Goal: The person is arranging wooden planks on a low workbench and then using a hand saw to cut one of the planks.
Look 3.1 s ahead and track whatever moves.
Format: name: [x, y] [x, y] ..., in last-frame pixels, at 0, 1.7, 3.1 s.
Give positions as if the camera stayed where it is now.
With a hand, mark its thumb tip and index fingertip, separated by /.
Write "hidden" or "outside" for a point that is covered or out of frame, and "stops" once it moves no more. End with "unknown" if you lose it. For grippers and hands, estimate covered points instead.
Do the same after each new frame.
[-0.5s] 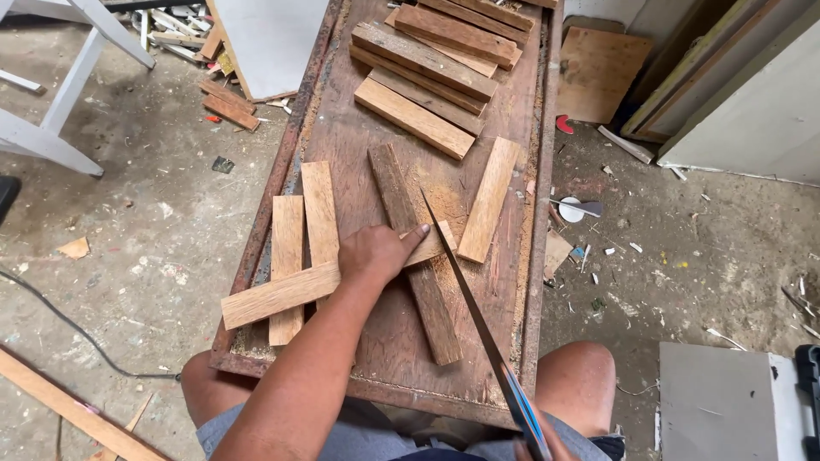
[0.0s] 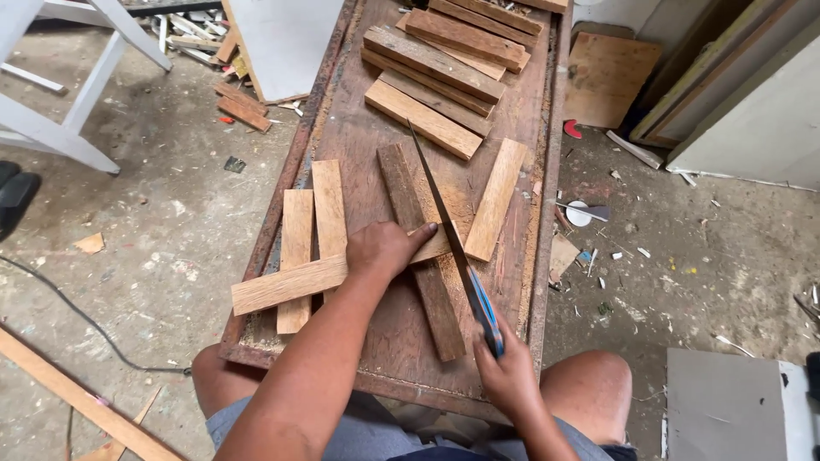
hand saw with blue and black handle: [465, 269] [499, 360] [482, 314]
right hand: [478, 343]/[484, 308] [515, 432]/[529, 396] [499, 395]/[509, 357]

